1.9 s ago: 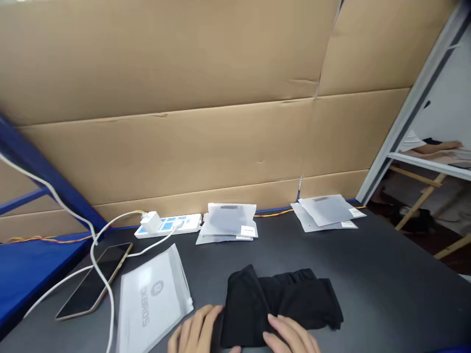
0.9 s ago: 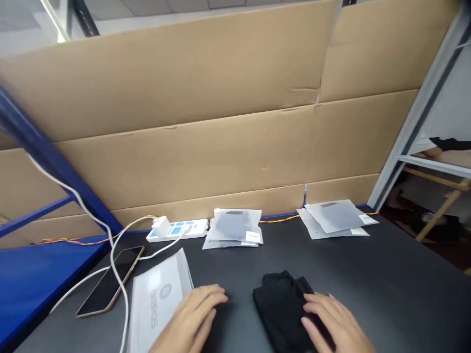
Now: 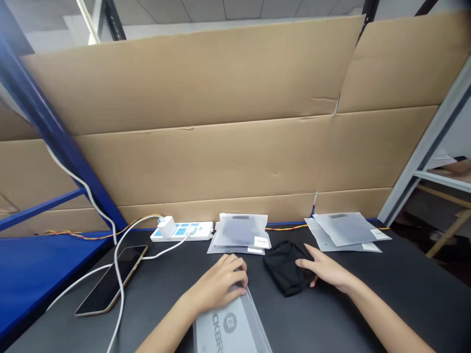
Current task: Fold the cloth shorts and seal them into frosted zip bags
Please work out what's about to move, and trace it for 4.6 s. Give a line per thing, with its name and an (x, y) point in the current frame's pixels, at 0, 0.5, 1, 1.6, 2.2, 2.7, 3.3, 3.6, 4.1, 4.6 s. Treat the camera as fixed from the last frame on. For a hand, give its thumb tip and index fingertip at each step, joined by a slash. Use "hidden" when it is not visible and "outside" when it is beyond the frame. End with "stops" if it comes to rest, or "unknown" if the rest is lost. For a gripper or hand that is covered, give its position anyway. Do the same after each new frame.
black cloth shorts: (288, 268) (273, 273) (273, 279) (274, 290) (277, 305) (274, 305) hidden hidden hidden hidden
frosted zip bag with ROCKBROS logo: (228, 326) (261, 327) (247, 330) (247, 330) (269, 341) (276, 338) (274, 337) (277, 344) (275, 338) (264, 324)
left hand: (244, 290)/(246, 291) (247, 295)/(248, 299) (245, 287)/(247, 293) (253, 293)/(243, 284) (260, 307)/(261, 303) (262, 313)/(264, 311) (259, 336)/(262, 318) (261, 350)/outside (261, 322)/(266, 335) (255, 289)/(255, 310)
right hand: (295, 260)/(292, 253) (284, 270)/(278, 262) (281, 278)/(275, 264) (285, 300)/(272, 285) (290, 324)/(273, 307) (278, 297)/(281, 324) (280, 295)/(272, 320) (285, 308)/(281, 348) (275, 299)/(286, 336) (278, 276)/(277, 278)

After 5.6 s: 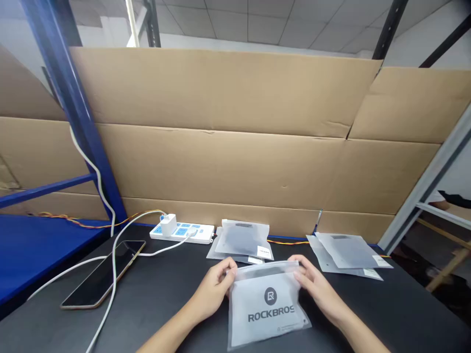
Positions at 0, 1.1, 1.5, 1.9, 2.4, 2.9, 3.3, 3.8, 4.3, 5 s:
frosted zip bag with ROCKBROS logo: (267, 305) (246, 229) stops
frosted zip bag with barcode label: (351, 251) (351, 251) (351, 251) (351, 251) (349, 246) (279, 341) (278, 344) (251, 320) (253, 332) (178, 308)
left hand: (240, 268)/(233, 280) (262, 319)/(270, 309) (268, 313)/(280, 304) (269, 310)/(283, 306) (268, 307)/(274, 305) (243, 305)/(244, 307) (248, 310)/(244, 316) (224, 263)/(219, 273) (232, 267)/(231, 277) (186, 251)/(186, 253)
right hand: (294, 272)/(292, 269) (284, 253)/(283, 255) (285, 256)/(282, 258) (313, 246)/(310, 238) (359, 262)/(351, 257) outside (247, 314)/(244, 317) (289, 292)/(295, 304) (275, 320)/(264, 304) (299, 291)/(299, 291)

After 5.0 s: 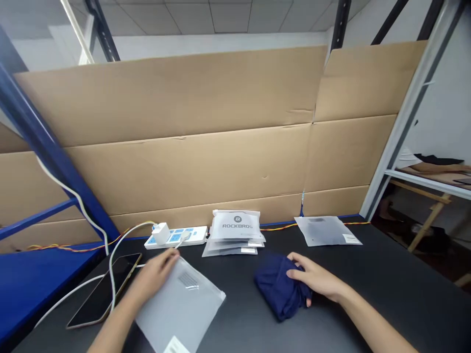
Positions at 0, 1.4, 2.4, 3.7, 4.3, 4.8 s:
frosted zip bag with barcode label: (179, 306) (174, 287) stops
navy cloth shorts: (281, 285) (273, 310) (278, 325) (269, 301) stops
right hand: (286, 269)/(287, 269) (316, 293)/(314, 285) (352, 352)/(339, 342) (292, 244)/(294, 253) stops

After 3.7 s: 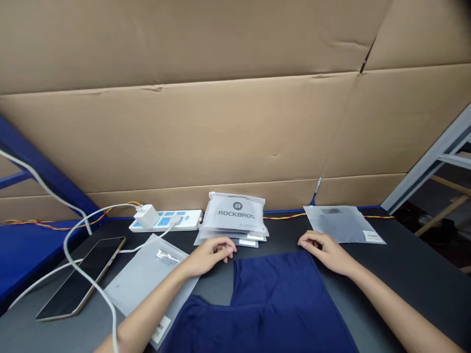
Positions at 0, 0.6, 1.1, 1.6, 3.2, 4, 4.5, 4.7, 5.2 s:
frosted zip bag with barcode label: (149, 280) (149, 280) (149, 280) (149, 280) (149, 280) (149, 280) (149, 280) (149, 280) (163, 300)
navy cloth shorts: (269, 309) (269, 311) (269, 312) (269, 312) (258, 343) (296, 342) (323, 341) (326, 338) (357, 327)
right hand: (301, 241)/(301, 250) (301, 242)/(301, 250) (301, 243)/(301, 251) (301, 243)/(300, 251) outside/(275, 351) unknown

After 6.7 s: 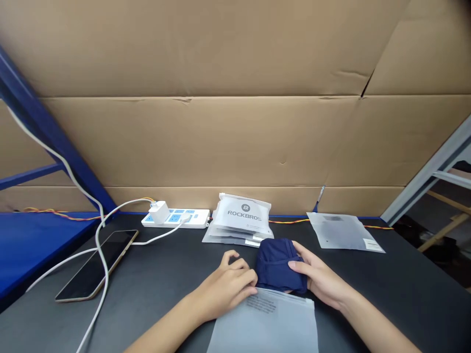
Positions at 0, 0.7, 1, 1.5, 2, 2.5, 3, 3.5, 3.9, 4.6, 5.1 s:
frosted zip bag with barcode label: (265, 326) (255, 328) (260, 330) (270, 324) (265, 319) (247, 334) (249, 337) (276, 298) (250, 301) (241, 216) (244, 214)
navy cloth shorts: (280, 266) (270, 276) (272, 292) (268, 325) (264, 321) hidden hidden hidden hidden hidden hidden
left hand: (253, 286)/(252, 290) (254, 282)/(247, 284) (257, 291)/(249, 280) (256, 284)/(257, 287) (248, 282)/(244, 287) (263, 298)/(264, 298) (266, 299)/(262, 305) (246, 272)/(244, 277) (240, 260)/(238, 268) (246, 268)/(249, 280) (258, 294)/(259, 289)
right hand: (288, 262)/(280, 244) (275, 283)/(268, 257) (287, 319)/(270, 292) (280, 279)/(275, 295) (282, 277)/(281, 275) (267, 302)/(259, 276) (265, 304)/(257, 278) (296, 249)/(294, 243) (280, 314)/(253, 284) (229, 228)/(235, 211) (274, 245)/(272, 229)

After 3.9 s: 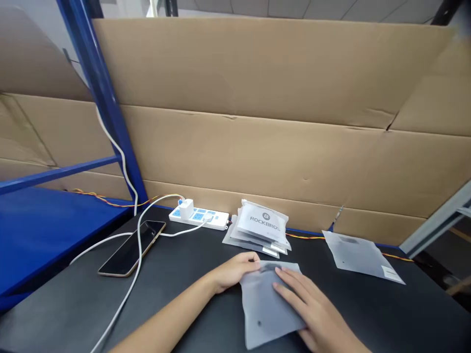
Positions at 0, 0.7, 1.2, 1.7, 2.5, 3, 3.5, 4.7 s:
frosted zip bag with barcode label: (271, 302) (261, 222) (265, 220) stops
frosted zip bag with barcode label: (361, 256) (361, 256) (361, 256) (361, 256) (362, 303) (358, 322) (300, 327) (286, 311)
left hand: (264, 261)/(258, 269) (270, 269)/(269, 283) (278, 297)/(278, 294) (286, 295)/(294, 287) (286, 291)/(294, 287) (288, 290)/(293, 287) (286, 276)/(273, 286) (272, 252)/(266, 264)
right hand: (299, 321)/(276, 285) (250, 231)/(256, 217) (291, 255)/(288, 240) (295, 256)/(292, 243) (338, 262)/(339, 258) (329, 299)/(332, 292) (300, 298)/(312, 309) (308, 288)/(297, 280)

